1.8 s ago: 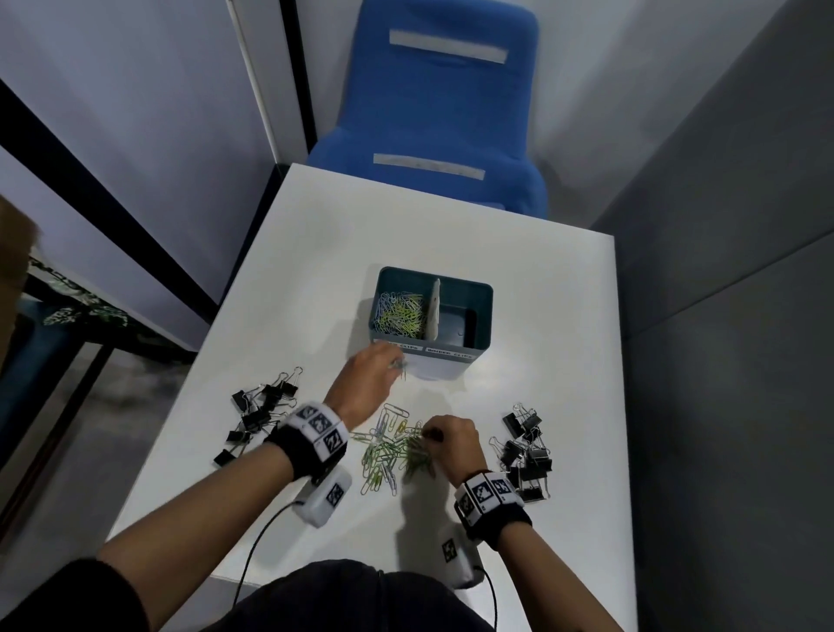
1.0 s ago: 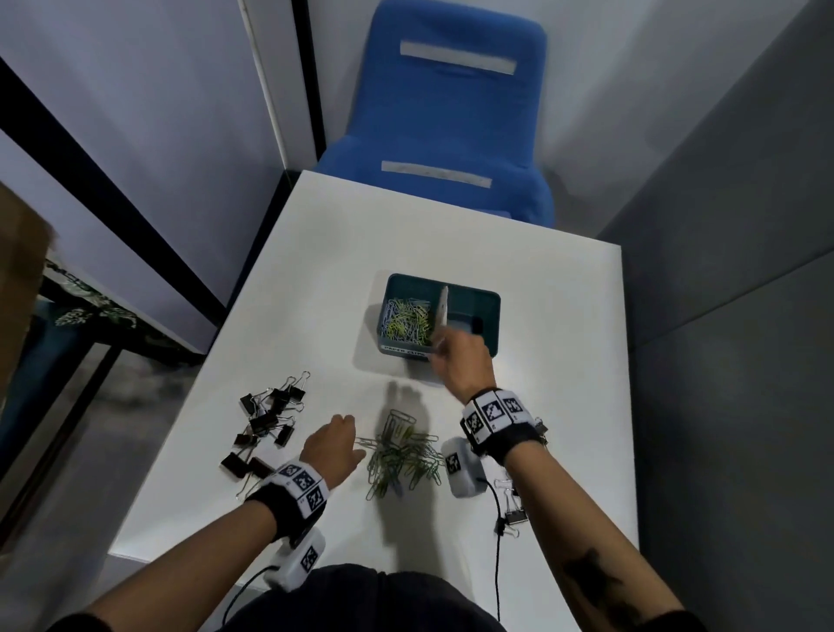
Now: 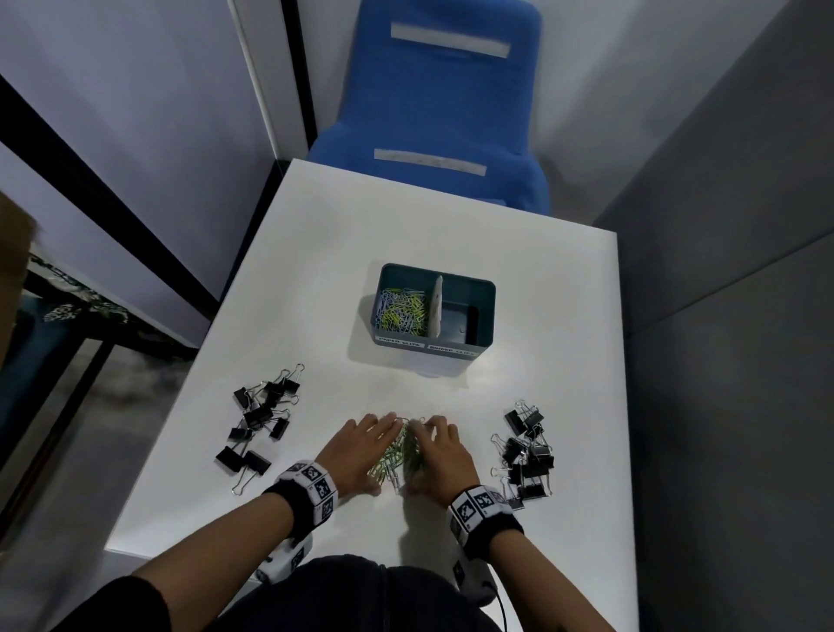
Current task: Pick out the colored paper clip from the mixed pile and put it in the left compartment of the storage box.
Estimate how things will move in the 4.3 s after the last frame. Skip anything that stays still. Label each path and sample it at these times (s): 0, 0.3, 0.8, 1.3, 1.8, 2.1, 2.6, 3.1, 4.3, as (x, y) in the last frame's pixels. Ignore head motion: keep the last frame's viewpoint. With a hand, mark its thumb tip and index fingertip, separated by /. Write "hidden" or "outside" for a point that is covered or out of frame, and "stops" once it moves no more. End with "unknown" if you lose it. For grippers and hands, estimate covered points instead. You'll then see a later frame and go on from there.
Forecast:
small bunch of colored paper clips: hidden hidden (390, 416) (412, 294) hidden hidden hidden hidden hidden
small bunch of colored paper clips: hidden hidden (423, 440) (427, 398) (421, 319) hidden hidden hidden hidden
left hand: (380, 490)/(399, 420) (384, 462)/(396, 437) (383, 425)/(388, 425) (409, 304)/(411, 291) (363, 443)/(358, 416) (364, 471)/(376, 420) (382, 485)/(378, 421) (394, 464)/(401, 438) (388, 331)/(399, 315)
right hand: (408, 490)/(413, 427) (416, 458)/(410, 435) (431, 454)/(428, 452) (427, 406)/(425, 405) (416, 327)/(425, 309) (439, 461)/(428, 423) (416, 478)/(427, 428) (413, 453)/(413, 439) (431, 329)/(434, 324)

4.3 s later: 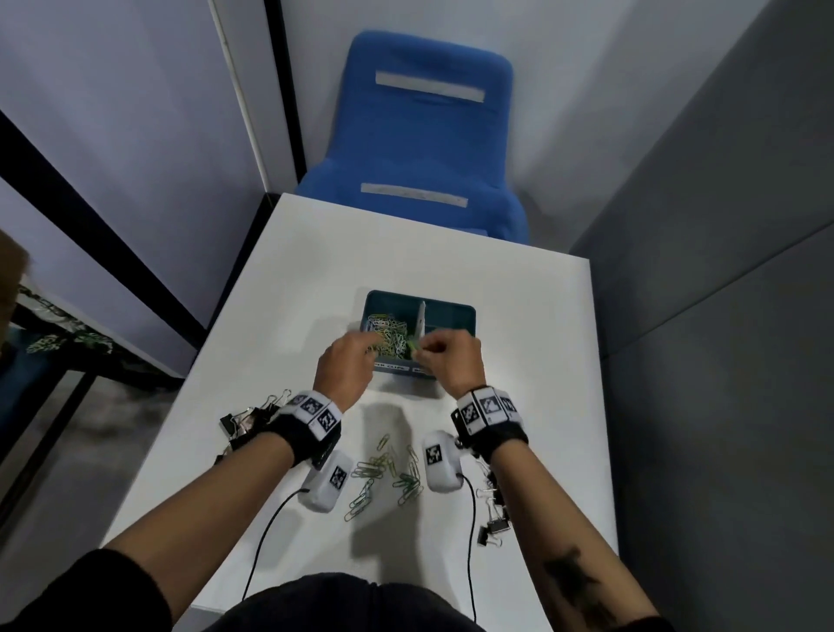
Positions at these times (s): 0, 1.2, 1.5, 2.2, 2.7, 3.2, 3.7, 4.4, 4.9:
small bunch of colored paper clips: hidden hidden hidden hidden (409, 474) (416, 473) (401, 330) hidden hidden
left hand: (373, 355)/(383, 339) (353, 508)/(359, 455) (359, 503)/(369, 464) (370, 498)/(378, 476) (378, 467)/(372, 467) (397, 354)/(395, 355) (364, 417)/(368, 412) (374, 501)/(383, 470) (346, 496)/(345, 486)
right hand: (414, 352)/(416, 347) (423, 508)/(418, 473) (408, 495)/(401, 481) (394, 486)/(392, 474) (410, 478)/(412, 476) (415, 476)/(418, 473) (400, 336)/(404, 323) (411, 500)/(400, 478) (410, 493)/(408, 490)

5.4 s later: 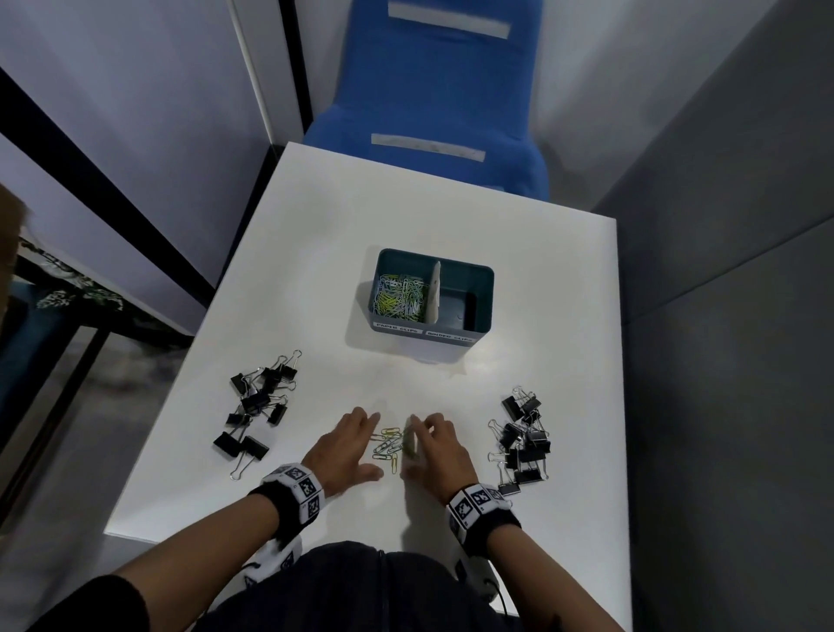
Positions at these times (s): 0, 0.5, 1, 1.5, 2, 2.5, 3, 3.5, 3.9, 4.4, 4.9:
left hand: (381, 473)/(377, 416) (368, 470)/(389, 456) (392, 436)/(395, 434) (406, 291)/(407, 282) (367, 439)/(366, 409) (377, 481)/(382, 457) (369, 476)/(376, 460) (406, 339)/(404, 344) (386, 375)/(389, 376) (368, 477)/(367, 446) (373, 461)/(370, 459)
right hand: (407, 469)/(411, 425) (408, 459)/(406, 452) (436, 451)/(432, 449) (439, 399)/(433, 398) (435, 354)/(432, 345) (427, 458)/(417, 443) (418, 444)/(422, 446) (426, 439)/(427, 439) (434, 321)/(432, 314) (421, 427)/(405, 418) (426, 465)/(422, 462)

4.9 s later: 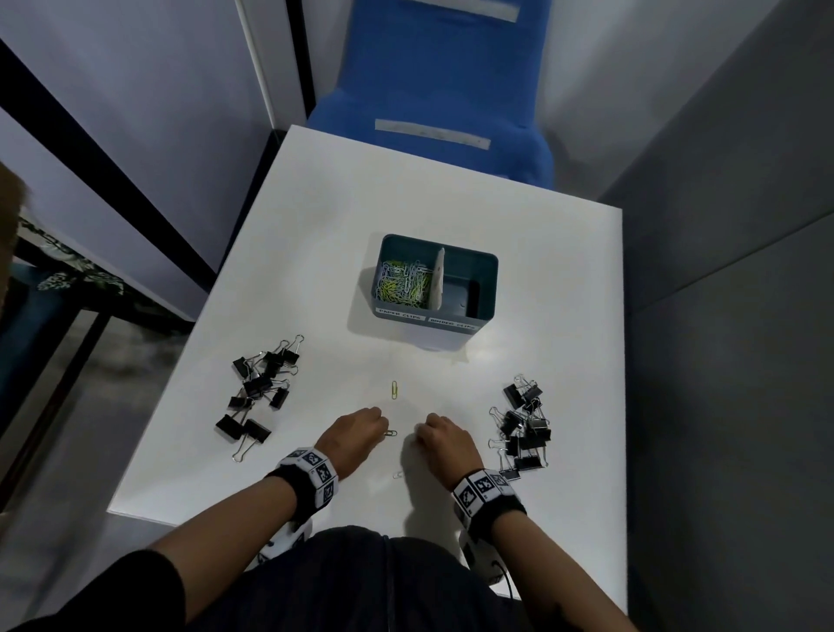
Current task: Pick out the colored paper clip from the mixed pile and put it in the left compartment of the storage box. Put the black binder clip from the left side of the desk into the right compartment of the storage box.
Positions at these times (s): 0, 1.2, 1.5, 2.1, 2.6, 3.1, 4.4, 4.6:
yellow paper clip: (394, 390) (394, 390) (393, 388) (398, 395) (388, 406) (400, 302) hidden hidden
group of black binder clips: (524, 425) (524, 425) (524, 425) (524, 425) (524, 425) (524, 425) (495, 430) (492, 434)
left hand: (374, 446)/(371, 444) (375, 431)/(377, 429) (379, 409)/(383, 410) (386, 390)/(382, 388) (382, 415)/(377, 408) (403, 306)/(401, 307) (426, 271)/(426, 276) (355, 277)/(350, 273)
right hand: (426, 450)/(423, 448) (407, 465)/(407, 463) (414, 466)/(409, 465) (433, 445)/(426, 442) (424, 290)/(426, 279) (441, 378)/(435, 371) (477, 442)/(500, 423) (506, 417)/(534, 397)

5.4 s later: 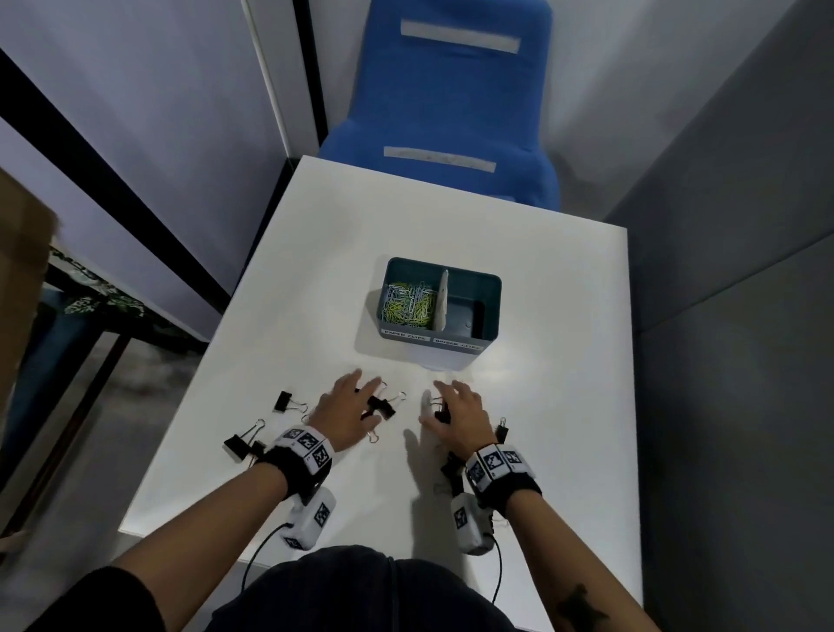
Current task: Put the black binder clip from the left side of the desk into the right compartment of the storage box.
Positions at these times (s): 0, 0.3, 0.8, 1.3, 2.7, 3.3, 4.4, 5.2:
group of black binder clips: (365, 408) (365, 418) (360, 418) (384, 422) (404, 402) (416, 412) (409, 412) (416, 418)
group of black binder clips: (456, 450) (472, 470) (456, 465) (434, 447) (428, 446) (435, 442) (429, 444) (435, 440)
left hand: (379, 415)/(377, 376) (292, 432)/(258, 383) (313, 460)/(318, 377) (372, 449)/(375, 393) (387, 402)/(373, 353) (421, 416)/(424, 372) (393, 452)/(417, 370) (403, 422)/(414, 397)
right hand: (424, 417)/(437, 384) (493, 432)/(519, 402) (431, 426)/(453, 378) (431, 448)/(435, 393) (482, 520)/(485, 471) (451, 407)/(465, 383) (424, 460)/(438, 390) (444, 435)/(440, 418)

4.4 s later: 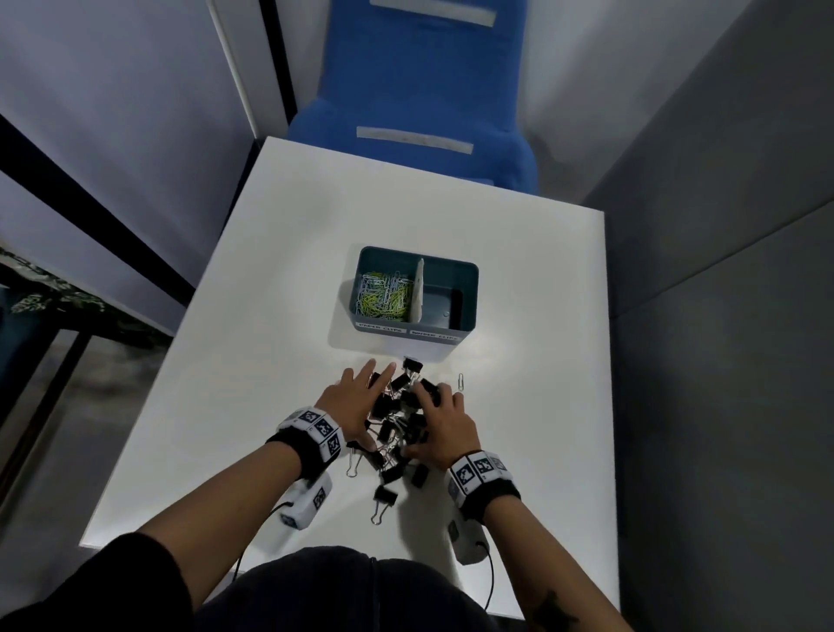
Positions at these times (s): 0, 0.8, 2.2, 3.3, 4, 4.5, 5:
group of black binder clips: (386, 407) (393, 413) (386, 416) (371, 434) (392, 416) stops
group of black binder clips: (408, 438) (414, 434) (415, 452) (395, 462) (396, 475) stops
black binder clip: hidden hidden hidden hidden (426, 441) (463, 351) (454, 304)
black binder clip: hidden hidden hidden hidden (372, 432) (403, 394) (434, 303)
left hand: (370, 448)/(394, 363) (380, 417)/(391, 391) (360, 427)/(368, 426) (363, 522)/(363, 430) (371, 449)/(374, 428) (399, 392)/(404, 394) (425, 332)/(430, 313)
right hand: (403, 455)/(416, 384) (423, 429)/(418, 412) (434, 479)/(443, 439) (387, 501)/(409, 426) (417, 451)/(427, 444) (457, 360)/(460, 351) (438, 404)/(443, 376)

